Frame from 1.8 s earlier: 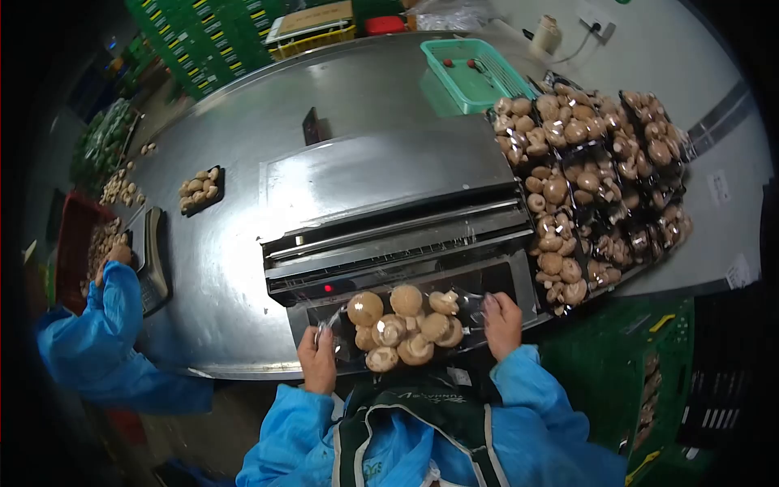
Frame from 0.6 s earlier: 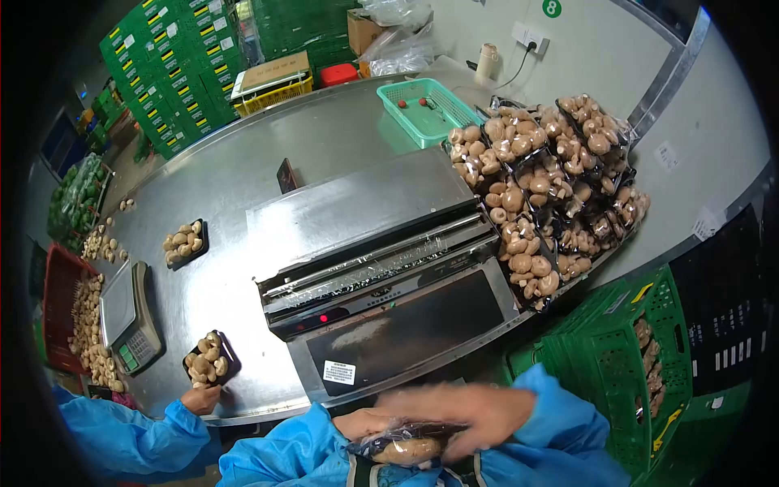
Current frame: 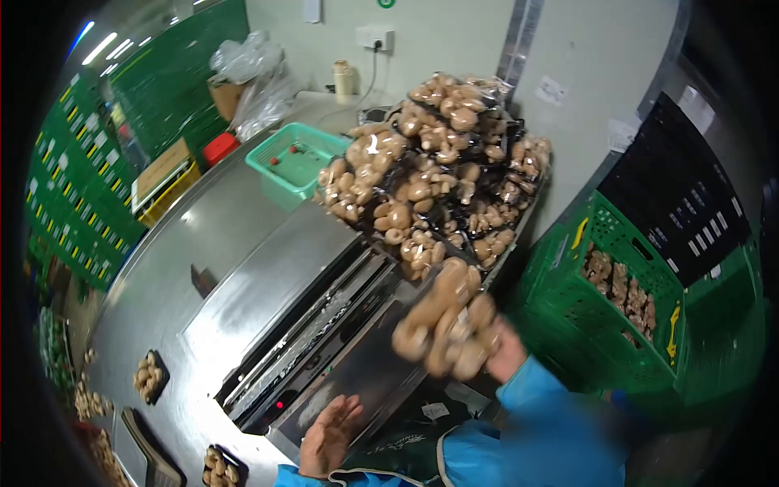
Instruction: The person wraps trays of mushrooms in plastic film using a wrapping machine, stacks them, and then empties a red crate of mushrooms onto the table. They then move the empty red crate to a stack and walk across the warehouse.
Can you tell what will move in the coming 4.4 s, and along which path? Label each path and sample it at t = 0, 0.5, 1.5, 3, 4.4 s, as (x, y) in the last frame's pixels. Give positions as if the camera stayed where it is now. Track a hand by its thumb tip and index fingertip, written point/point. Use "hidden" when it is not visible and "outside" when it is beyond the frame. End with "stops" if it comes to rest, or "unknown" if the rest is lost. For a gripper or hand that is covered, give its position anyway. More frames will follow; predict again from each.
black tray of mushrooms: (448, 319) (500, 212) hidden hidden hidden
black tray of mushrooms: (223, 469) (223, 469) (235, 466) (183, 432) (236, 320)
left hand: (319, 425)/(341, 399) (316, 392)/(336, 371) outside (155, 452)/(161, 440) (439, 409)/(438, 400)
right hand: (495, 317)/(477, 310) (513, 228)/(511, 228) (203, 463)/(202, 441) (185, 425)/(177, 397) (464, 380)/(471, 376)

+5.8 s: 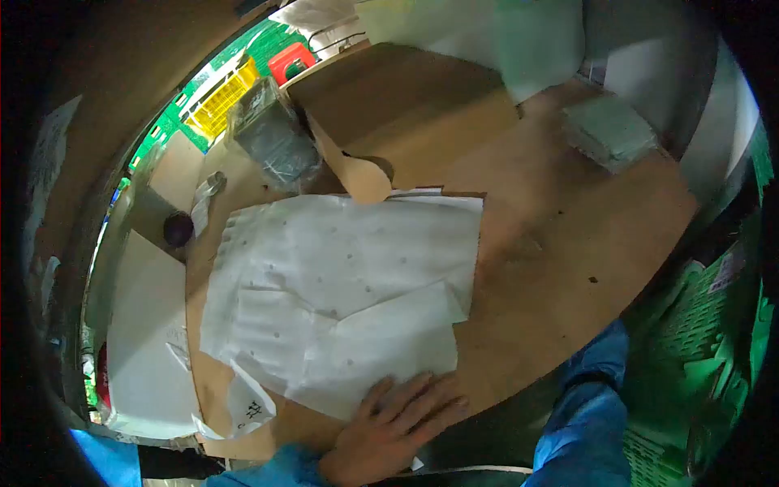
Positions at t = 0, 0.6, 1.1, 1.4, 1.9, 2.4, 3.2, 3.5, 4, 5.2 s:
black tray of mushrooms: hidden hidden hidden (453, 478) hidden hidden hidden hidden outside outside
mint green plastic basket: outside outside outside outside outside outside outside outside (228, 21) (224, 20)
left hand: (417, 436)/(457, 405) (423, 431)/(464, 399) (430, 443)/(450, 408) outside/(419, 449) unknown
right hand: (585, 263)/(595, 261) (576, 262)/(585, 261) (531, 351)/(537, 350) (468, 486)/outside unknown

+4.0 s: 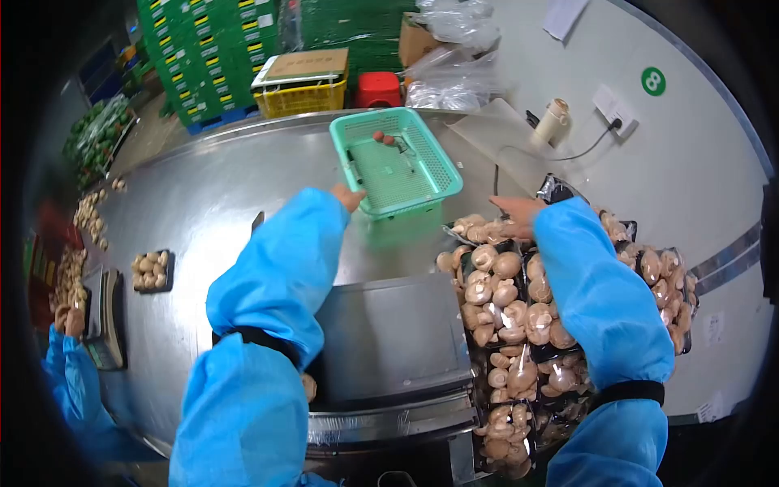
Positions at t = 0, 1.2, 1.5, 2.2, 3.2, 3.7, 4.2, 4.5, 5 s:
black tray of mushrooms: (309, 385) (309, 385) (309, 385) (309, 385) (294, 442) (319, 475) outside outside outside
clear plastic wrapping film: hidden (316, 403) (325, 402) (305, 403) (320, 400) (332, 446) (361, 470) (323, 386) (323, 386)
left hand: (358, 191)/(345, 193) (194, 421)/(198, 409) (210, 420)/(231, 420) (164, 421)/(163, 421) (219, 422)/(240, 424) (252, 470)/(261, 471) (294, 468)/(288, 466) (346, 485)/(344, 484) outside
right hand: (507, 234)/(495, 198) (425, 422)/(401, 408) (417, 423)/(384, 423) (430, 463)/(426, 457) (345, 430)/(331, 424) (378, 472)/(376, 471) outside outside outside

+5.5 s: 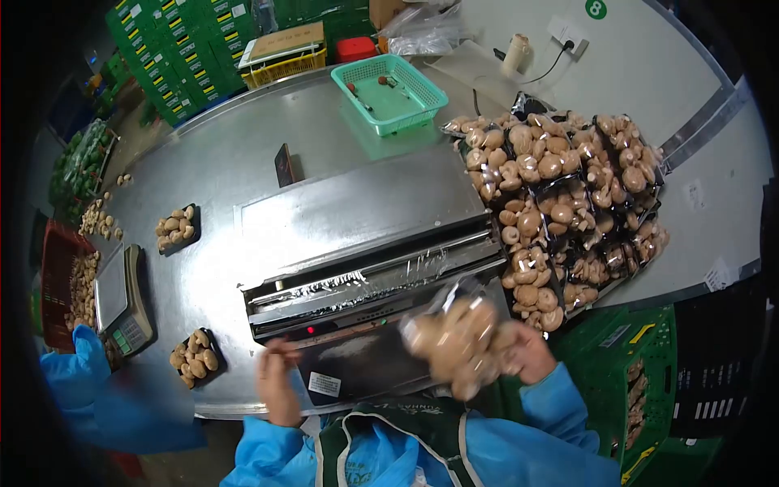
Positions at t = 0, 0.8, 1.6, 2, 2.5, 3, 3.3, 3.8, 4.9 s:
black tray of mushrooms: (463, 341) (543, 214) (490, 233) stops
black tray of mushrooms: (197, 358) (197, 358) (212, 354) (195, 359) (212, 257) (264, 250) (264, 250) (264, 250) (302, 378)
clear plastic wrapping film: (365, 278) (365, 278) (365, 278) (365, 278) (365, 278) (317, 300) (317, 300) (271, 177) (324, 360)
left hand: (274, 355)/(284, 343) (260, 359)/(254, 344) (171, 365)/(173, 363) (161, 368)/(167, 364) (157, 265)/(175, 256) (194, 314)/(202, 303) (212, 324)/(220, 317) (137, 227)/(136, 205) (236, 381)/(253, 378)
right hand: (509, 352)/(493, 330) (555, 218)/(563, 204) (179, 361)/(185, 338) (194, 357)/(190, 339) (230, 254)/(233, 230) (377, 287)/(345, 268) (340, 290)/(338, 285) (300, 169)/(279, 144) (374, 351)/(356, 358)

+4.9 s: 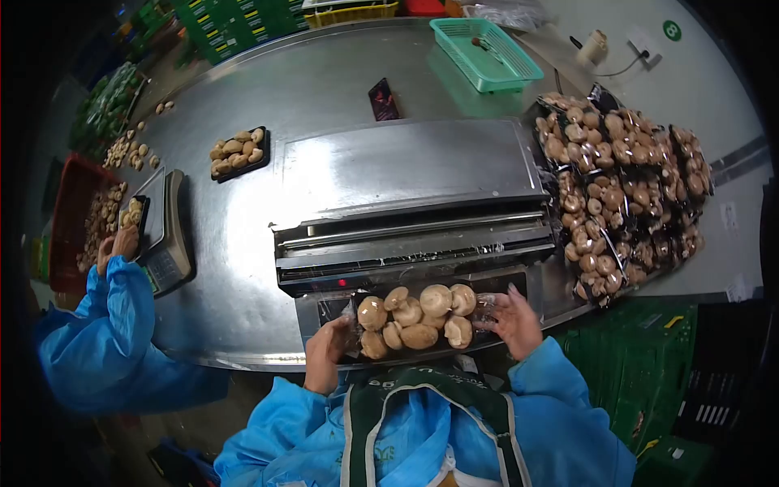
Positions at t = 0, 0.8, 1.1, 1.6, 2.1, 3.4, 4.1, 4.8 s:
black tray of mushrooms: (414, 320) (457, 336) (465, 381) (458, 397) (453, 382) hidden hidden hidden
black tray of mushrooms: (239, 152) (239, 152) (239, 152) (239, 152) (239, 152) (239, 152) (238, 140) (387, 159)
clear plastic wrapping film: (416, 304) (456, 320) (410, 249) stops
left hand: (331, 325)/(351, 321) (418, 298)/(412, 295) (481, 353)/(493, 343) (415, 356)/(475, 373) (365, 342)/(410, 344) (193, 177)/(196, 178) (209, 139)/(216, 141) (334, 143)/(335, 142)
right hand: (508, 290)/(483, 298) (517, 339)/(507, 345) (497, 373)/(489, 384) (492, 374)/(481, 382) (539, 389)/(510, 363) (397, 64)/(393, 65) (259, 125)/(267, 114) (453, 147)/(448, 133)

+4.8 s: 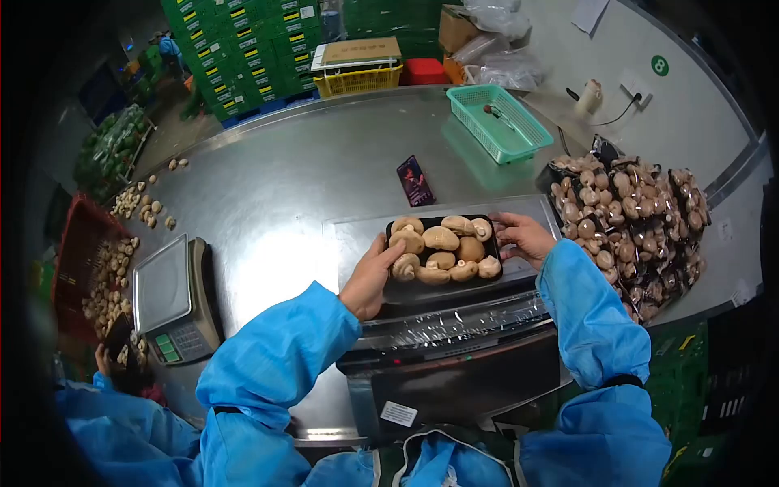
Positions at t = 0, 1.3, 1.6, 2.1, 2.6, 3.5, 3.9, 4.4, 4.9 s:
black tray of mushrooms: (443, 250) (444, 255) (445, 262) (462, 395) (472, 388) (556, 441) (519, 441) (534, 402) (626, 265)
clear plastic wrapping film: (450, 328) (435, 221) (435, 255) (453, 368) (459, 365) (458, 318) stops
left hand: (402, 241)/(391, 234) (365, 211)/(403, 195) (391, 247)/(398, 229) (403, 395)/(409, 389) (392, 391)/(396, 399) (539, 417)/(545, 414) (501, 430)/(520, 419) (507, 411)/(533, 380) (501, 422)/(512, 393)
right hand: (501, 235)/(491, 219) (514, 202)/(491, 188) (497, 241)/(484, 226) (524, 358)/(516, 368) (538, 352)/(534, 362) (571, 428)/(557, 431) (556, 434)/(527, 411) (574, 354)/(561, 350) (640, 266)/(644, 270)

